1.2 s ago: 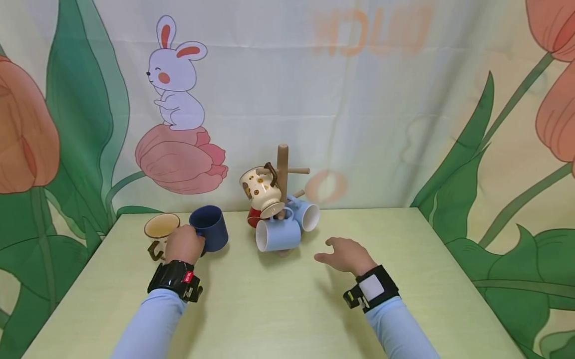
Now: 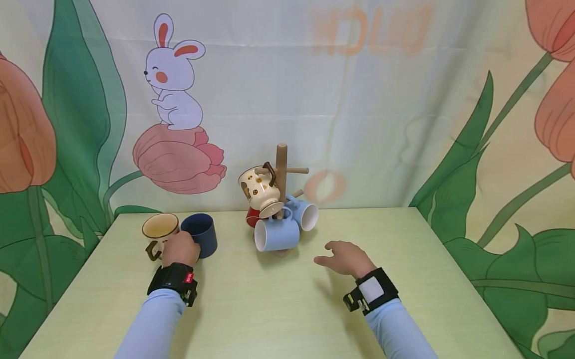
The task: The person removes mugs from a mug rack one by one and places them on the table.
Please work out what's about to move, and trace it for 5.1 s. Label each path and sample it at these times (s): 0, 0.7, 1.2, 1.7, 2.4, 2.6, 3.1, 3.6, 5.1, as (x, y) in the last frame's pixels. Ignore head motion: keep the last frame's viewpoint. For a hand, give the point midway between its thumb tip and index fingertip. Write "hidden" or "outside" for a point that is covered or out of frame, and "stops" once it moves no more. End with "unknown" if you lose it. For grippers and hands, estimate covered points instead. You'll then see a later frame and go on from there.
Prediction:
cream spotted footed mug with brown handle: (261, 190) (261, 190) (261, 190) (261, 190) (261, 190) (261, 190) (265, 192) (265, 192) (275, 200)
left hand: (195, 239) (199, 229) (208, 218) (233, 195) (256, 174) (257, 176) (258, 174) (257, 174) (267, 179)
right hand: (312, 245) (310, 245) (314, 233) (313, 210) (296, 177) (293, 176) (294, 175) (294, 175) (290, 165)

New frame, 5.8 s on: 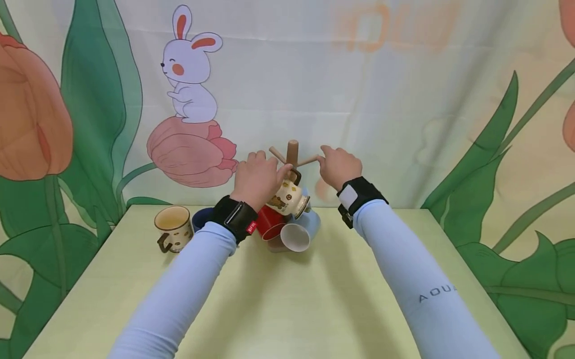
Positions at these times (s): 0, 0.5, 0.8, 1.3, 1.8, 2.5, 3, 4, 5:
cream spotted footed mug with brown handle: (287, 197) (287, 197) (287, 197) (287, 197) (287, 197) (284, 197) (289, 196) (294, 194) (303, 193)
left hand: (275, 171) (258, 162) (265, 154) (275, 155) (275, 158) (269, 161) (268, 164) (268, 167) (272, 170)
right hand: (310, 157) (286, 179) (282, 182) (282, 182) (282, 181) (286, 185) (293, 185) (300, 180) (306, 174)

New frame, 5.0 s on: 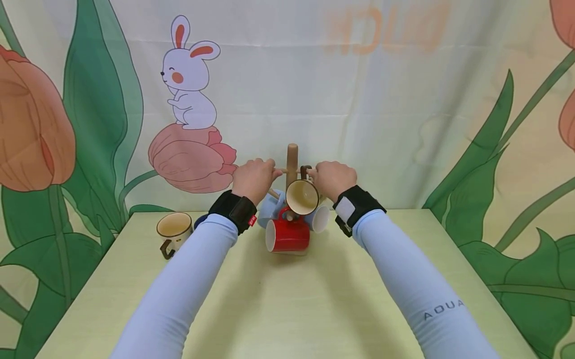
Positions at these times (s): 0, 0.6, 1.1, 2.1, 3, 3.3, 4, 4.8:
cream spotted footed mug with brown handle: (303, 195) (307, 195) (306, 194) (309, 194) (306, 195) (306, 194) (323, 190) (348, 213)
left hand: (271, 174) (273, 176) (265, 182) (256, 217) (253, 220) (255, 219) (256, 219) (262, 229)
right hand: (305, 177) (305, 175) (309, 172) (309, 197) (300, 195) (301, 194) (312, 191) (331, 208)

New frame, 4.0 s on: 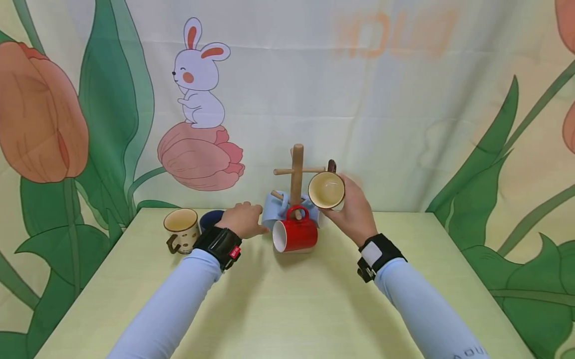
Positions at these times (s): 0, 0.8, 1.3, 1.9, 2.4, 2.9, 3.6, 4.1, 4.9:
cream spotted footed mug with brown handle: (327, 190) (351, 214) (341, 236) (316, 263) (313, 283) (317, 284) (309, 267) (287, 256) (215, 256)
left hand: (261, 218) (267, 227) (270, 233) (285, 236) (293, 265) (293, 270) (284, 260) (265, 254) (204, 259)
right hand: (316, 191) (334, 208) (328, 224) (309, 243) (304, 258) (309, 259) (316, 242) (334, 260) (335, 259)

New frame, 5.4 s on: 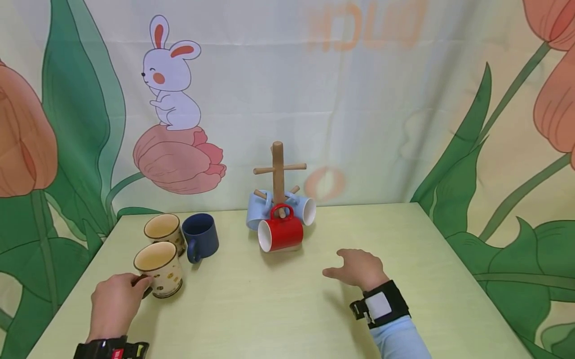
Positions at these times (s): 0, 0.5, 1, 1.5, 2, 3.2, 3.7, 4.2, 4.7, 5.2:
left hand: (156, 272) (153, 275) (153, 278) (154, 274) (174, 241) (242, 212) (252, 200) (258, 196) stops
right hand: (321, 255) (320, 256) (320, 257) (320, 256) (322, 250) (310, 241) (291, 229) (275, 217) stops

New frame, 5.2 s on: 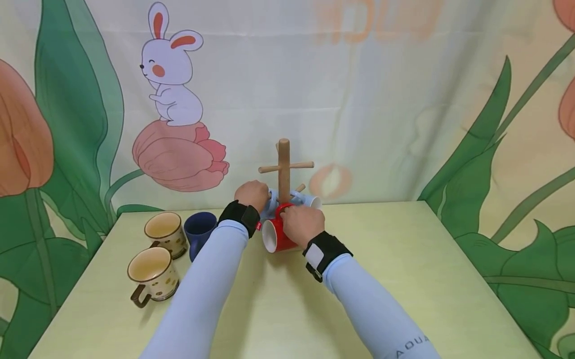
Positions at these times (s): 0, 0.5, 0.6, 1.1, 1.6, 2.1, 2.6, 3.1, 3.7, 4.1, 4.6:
left hand: (264, 194) (265, 196) (265, 196) (264, 197) (265, 199) (266, 201) (266, 203) (268, 205) (266, 208) (253, 211) (239, 253)
right hand: (280, 217) (286, 216) (287, 216) (291, 214) (293, 211) (295, 209) (299, 207) (300, 204) (301, 204) (317, 200) (314, 217)

